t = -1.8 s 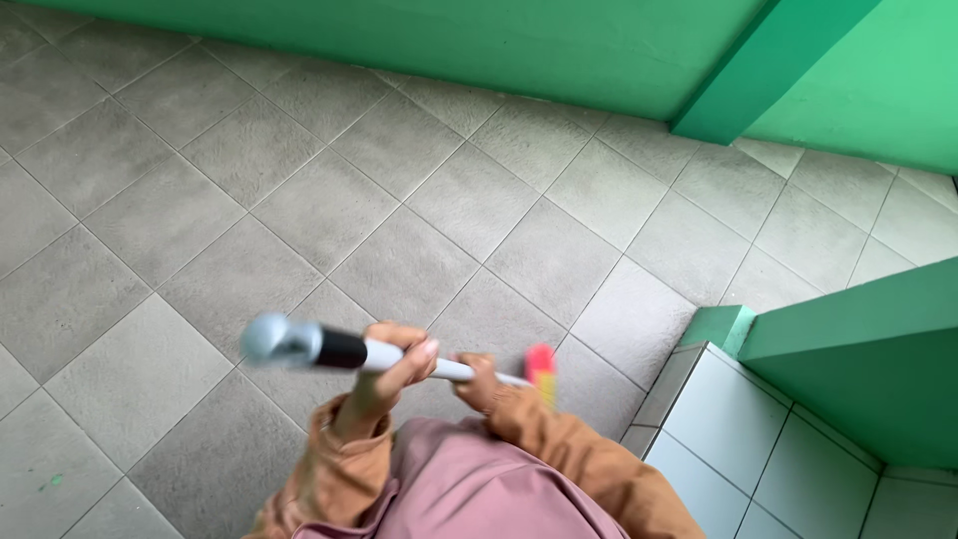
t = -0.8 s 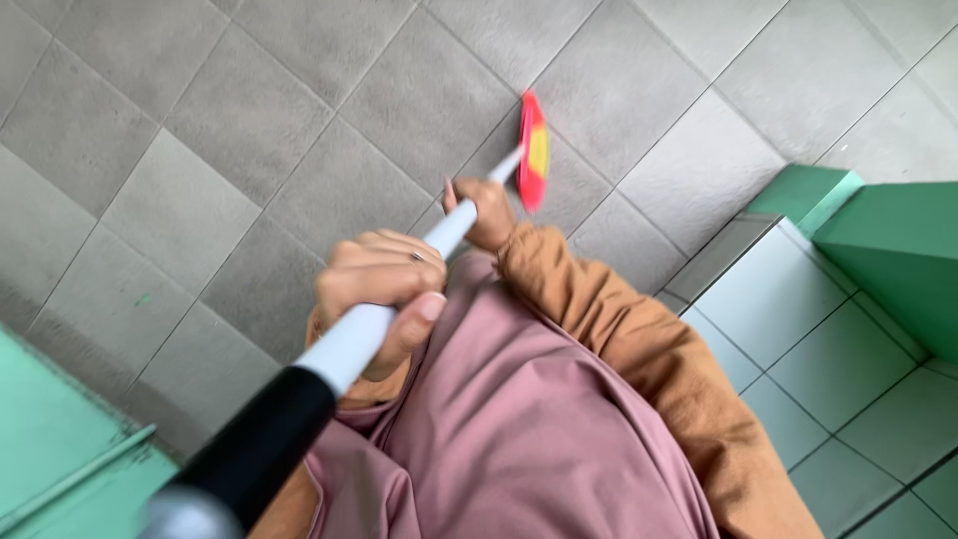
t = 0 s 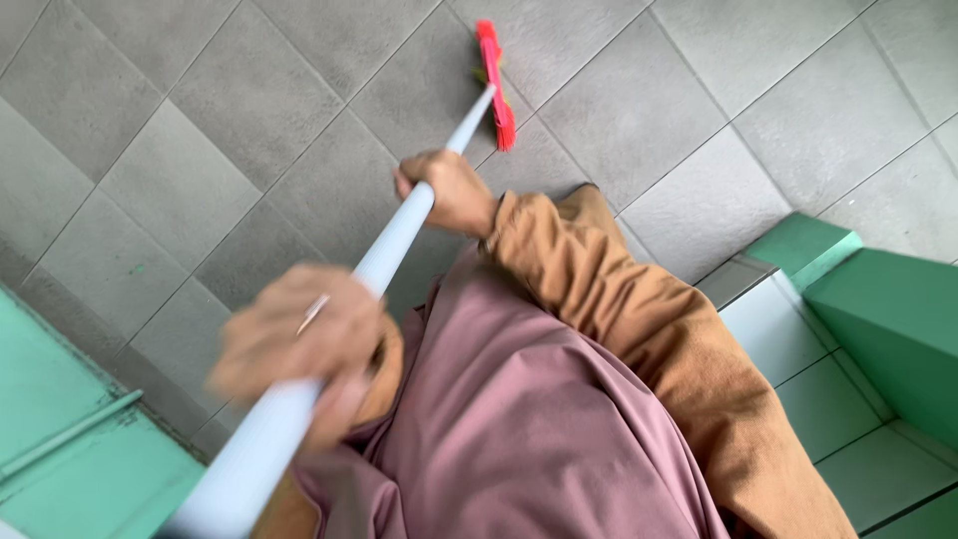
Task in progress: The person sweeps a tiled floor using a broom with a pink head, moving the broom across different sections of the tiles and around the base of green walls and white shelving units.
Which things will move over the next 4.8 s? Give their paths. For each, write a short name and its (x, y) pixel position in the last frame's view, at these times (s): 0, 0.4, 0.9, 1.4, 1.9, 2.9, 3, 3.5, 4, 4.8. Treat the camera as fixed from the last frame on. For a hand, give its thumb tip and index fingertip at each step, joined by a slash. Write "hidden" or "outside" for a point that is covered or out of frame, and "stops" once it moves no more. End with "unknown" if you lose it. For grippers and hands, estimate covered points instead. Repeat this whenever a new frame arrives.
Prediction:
broom with pink head and white handle: (401, 232) (564, 174) (626, 111) (663, 44) outside outside outside outside outside outside
left hand: (364, 374)/(342, 377) (536, 169)/(514, 205) (767, 138)/(689, 182) (755, 0)/(726, 26) outside outside outside unknown
right hand: (404, 188)/(416, 193) (570, 179)/(564, 172) (569, 105)/(577, 110) (612, 57)/(629, 68) (617, 35)/(618, 38) outside outside outside outside outside

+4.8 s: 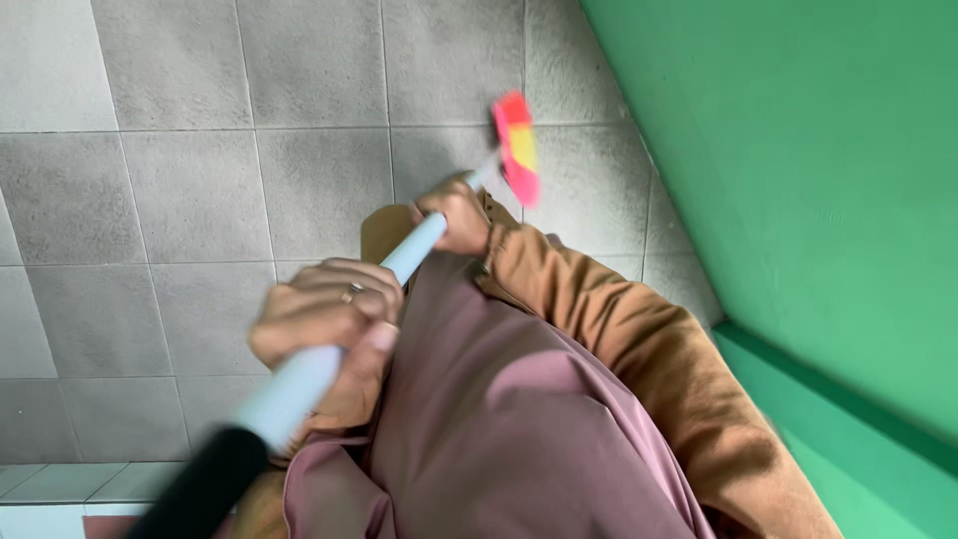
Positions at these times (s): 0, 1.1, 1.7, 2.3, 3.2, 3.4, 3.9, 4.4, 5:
broom with pink head and white handle: (416, 246) (363, 158) (360, 98) outside outside (386, 50) (489, 308) (478, 300) (453, 255)
left hand: (379, 312)/(353, 346) (226, 156)/(219, 209) (242, 92)/(212, 158) outside outside (349, 52)/(408, 139) (425, 256)/(492, 310) (556, 475)/(574, 485) (455, 378)/(489, 377)
right hand: (416, 223)/(426, 221) (401, 148)/(421, 153) (393, 99)/(402, 96) outside outside (415, 67)/(404, 76) (433, 292)/(436, 273) (437, 265)/(437, 259) (427, 193)/(430, 188)

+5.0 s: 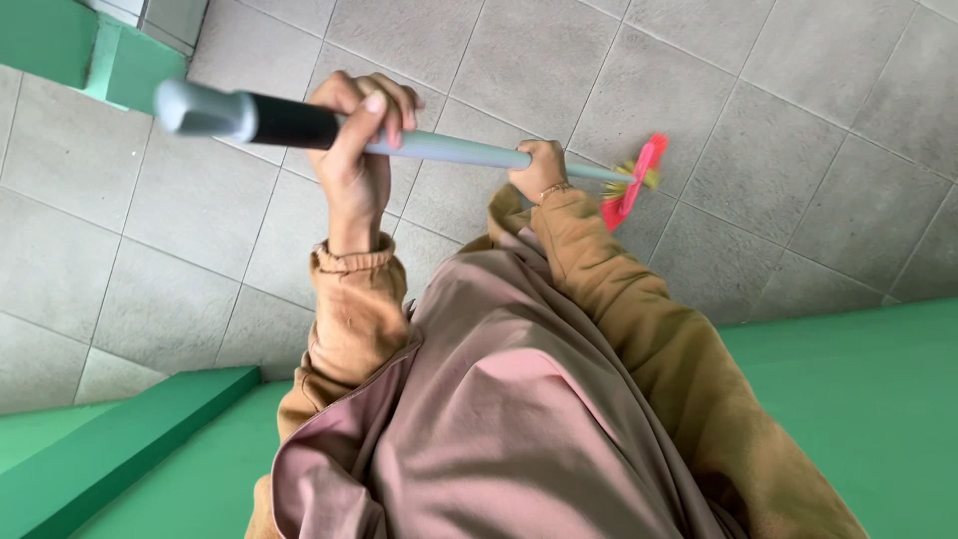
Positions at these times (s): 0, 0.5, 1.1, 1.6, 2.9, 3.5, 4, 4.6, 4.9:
broom with pink head and white handle: (457, 150) (444, 39) outside outside outside outside outside outside outside
left hand: (371, 91)/(353, 125) (495, 13)/(407, 50) outside outside outside outside outside outside outside
right hand: (509, 155)/(512, 159) (418, 50)/(436, 63) outside outside outside outside outside outside outside

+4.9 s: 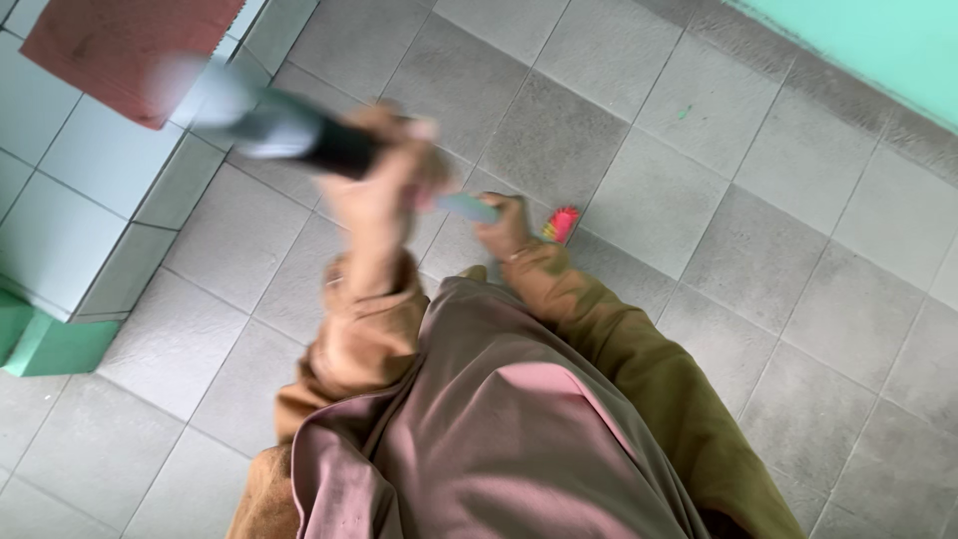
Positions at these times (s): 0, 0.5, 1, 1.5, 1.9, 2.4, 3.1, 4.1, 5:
broom with pink head and white handle: (467, 207) (505, 128) (426, 61) (506, 23) outside outside outside outside outside
left hand: (420, 133)/(404, 158) outside/(491, 39) outside outside outside outside outside outside outside
right hand: (476, 213)/(470, 208) (488, 134)/(490, 132) (461, 78)/(465, 81) (510, 75)/(510, 77) (483, 5)/(482, 1) outside outside outside outside

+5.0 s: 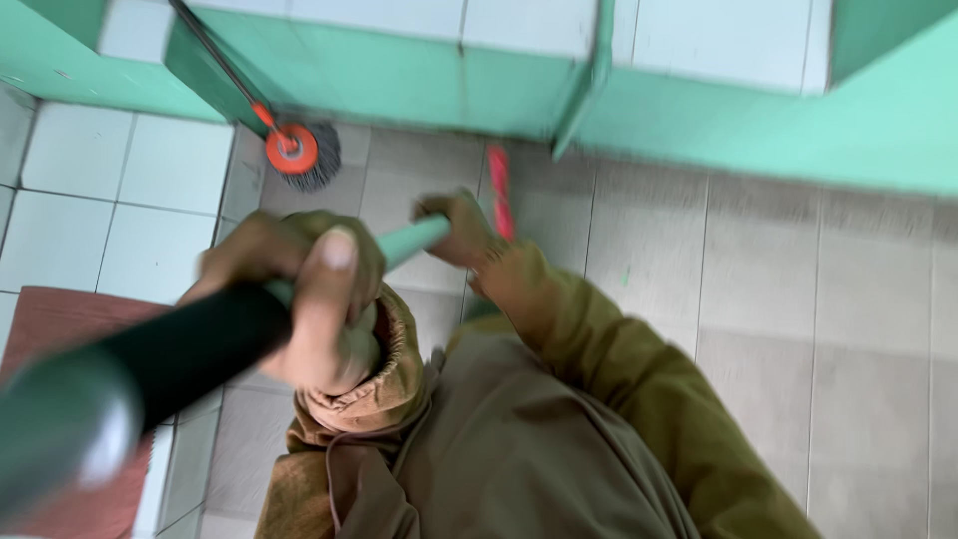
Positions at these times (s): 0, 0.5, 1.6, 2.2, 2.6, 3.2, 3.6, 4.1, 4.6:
broom with pink head and white handle: (412, 240) (484, 208) (605, 136) (627, 105) (638, 44) (653, 15) (755, 48) (821, 17) (869, 22)
left hand: (331, 231)/(310, 266) (405, 149)/(406, 162) (615, 95)/(605, 80) (574, 21)/(565, 44) outside outside outside outside outside
right hand: (423, 229)/(425, 225) (496, 222)/(494, 219) (569, 160)/(567, 158) (624, 148)/(620, 141) (624, 98)/(621, 91) (628, 76)/(627, 65) (725, 102)/(725, 99) (767, 82)/(768, 75) (823, 77)/(824, 70)

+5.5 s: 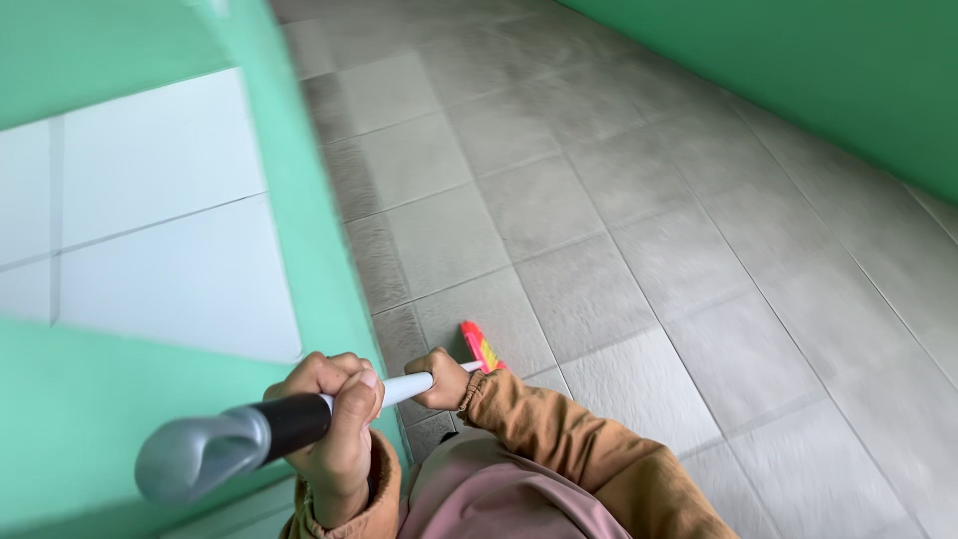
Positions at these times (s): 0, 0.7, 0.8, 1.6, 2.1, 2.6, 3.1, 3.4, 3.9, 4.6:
broom with pink head and white handle: (401, 388) (475, 359) (476, 372) (433, 353) (525, 310) (551, 333) (544, 232) (540, 258) (588, 206) (636, 200)
left hand: (364, 379)/(345, 413) (403, 299)/(406, 280) (432, 295)/(408, 299) (317, 323)/(301, 334) (540, 307)/(510, 306) (486, 261)/(470, 264) (565, 243)/(547, 245) (499, 164)/(483, 170) (626, 157)/(602, 156) (651, 101)/(638, 103)
right hand: (412, 387)/(423, 390) (505, 363)/(501, 378) (500, 392)/(496, 398) (453, 360)/(459, 355) (515, 298)/(517, 313) (556, 343)/(554, 356) (523, 234)/(525, 239) (542, 288)/(544, 287) (573, 219)/(576, 233) (620, 249)/(615, 247)

